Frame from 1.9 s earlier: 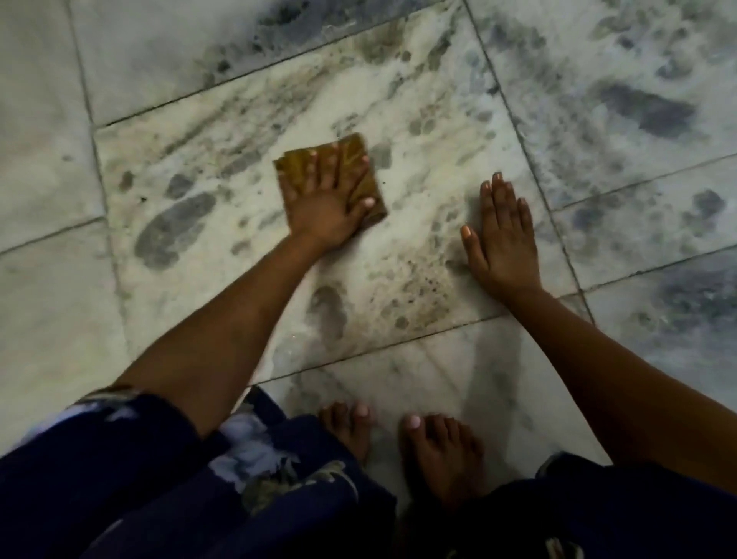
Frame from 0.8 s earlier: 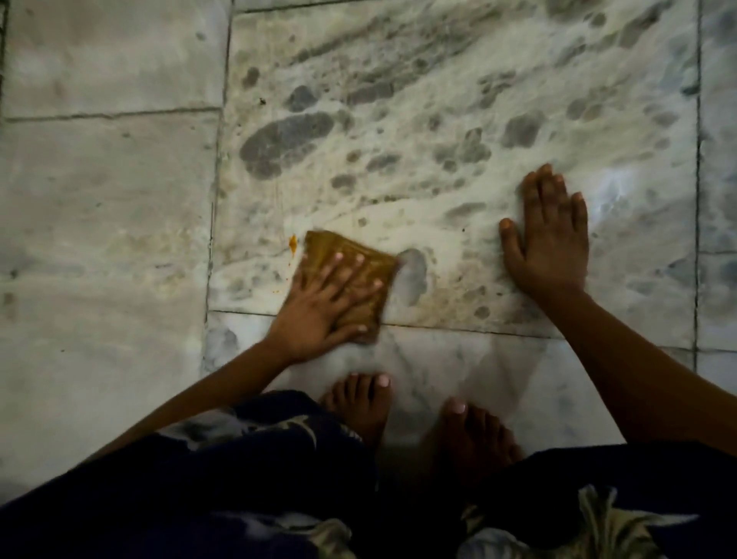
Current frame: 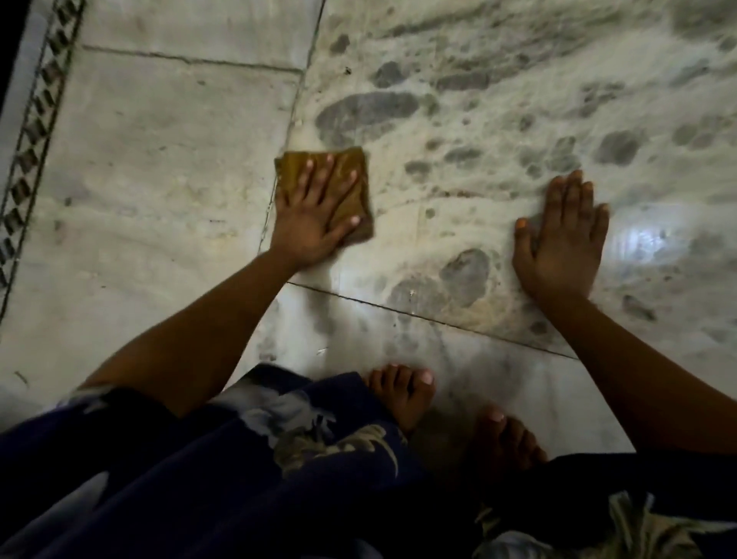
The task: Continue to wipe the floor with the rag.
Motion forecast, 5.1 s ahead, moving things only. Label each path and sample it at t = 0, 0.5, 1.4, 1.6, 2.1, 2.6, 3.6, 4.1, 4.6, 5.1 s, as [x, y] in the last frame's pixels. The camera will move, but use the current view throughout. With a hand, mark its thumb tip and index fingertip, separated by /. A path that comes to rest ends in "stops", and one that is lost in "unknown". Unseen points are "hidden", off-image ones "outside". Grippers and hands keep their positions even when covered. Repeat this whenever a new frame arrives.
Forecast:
mustard-brown patterned rag: [324, 196] [301, 234] [347, 108] [361, 169] [422, 39] [367, 58] [435, 192] [450, 142] [497, 43] outside
left hand: [357, 215]/[349, 171] [336, 254]/[324, 205] [391, 129]/[376, 81] [390, 203]/[392, 155] [464, 67]/[458, 15] [403, 71]/[391, 34] [417, 144]/[437, 143] [425, 72]/[465, 89] outside outside
right hand: [523, 218]/[563, 178] [524, 219]/[563, 180] [541, 180]/[582, 140] [541, 180]/[581, 141] [540, 179]/[581, 140] [541, 177]/[582, 139] [541, 171]/[582, 132] [603, 129]/[641, 74] [640, 50]/[665, 11] unknown

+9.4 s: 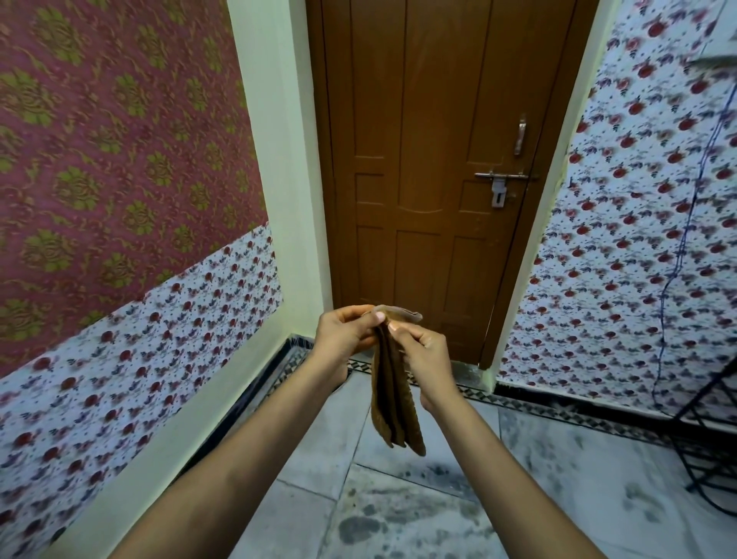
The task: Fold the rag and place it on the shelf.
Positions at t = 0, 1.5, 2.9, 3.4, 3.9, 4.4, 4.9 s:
mustard-brown patterned rag: [395, 383] [383, 384] [372, 387] [382, 382] [413, 377] [395, 372] [403, 370]
left hand: [382, 315]/[379, 309] [358, 297]/[369, 285] [374, 296]/[382, 298] [390, 301]/[388, 299] [361, 350]/[361, 331] [401, 294]/[400, 290] [425, 294]/[428, 299]
right hand: [390, 323]/[380, 326] [402, 325]/[393, 328] [393, 315]/[390, 304] [399, 313]/[393, 306] [400, 318]/[401, 310] [419, 300]/[417, 300] [451, 297]/[440, 290]

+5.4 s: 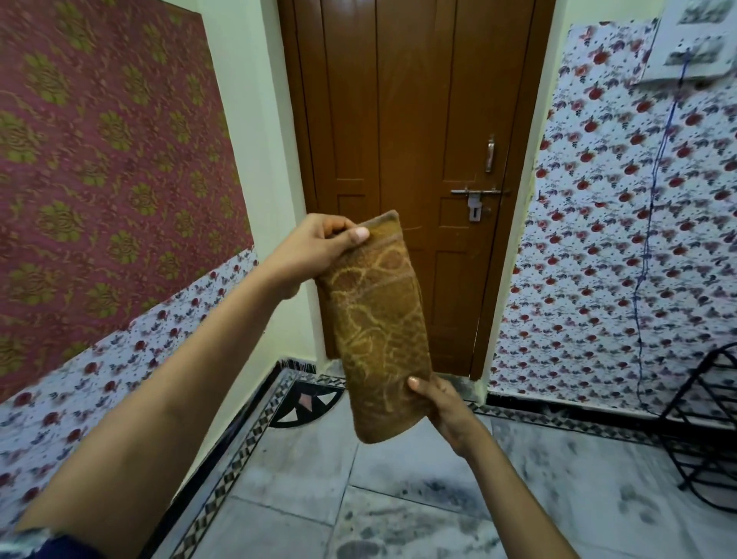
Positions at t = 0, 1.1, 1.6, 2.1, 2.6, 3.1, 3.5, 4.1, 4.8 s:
mustard-brown patterned rag: [378, 328] [369, 381] [382, 383] [380, 378] [373, 385] [437, 393] [634, 423] outside outside
left hand: [370, 227]/[372, 243] [364, 342]/[374, 337] [376, 355]/[378, 345] [354, 357]/[360, 359] [354, 371]/[351, 363] [415, 380]/[413, 371] [610, 405]/[596, 389] outside outside
right hand: [401, 381]/[397, 372] [390, 360]/[387, 360] [417, 341]/[404, 343] [405, 367]/[401, 362] [397, 371]/[397, 373] [463, 386]/[461, 380] [665, 414]/[650, 406] outside outside

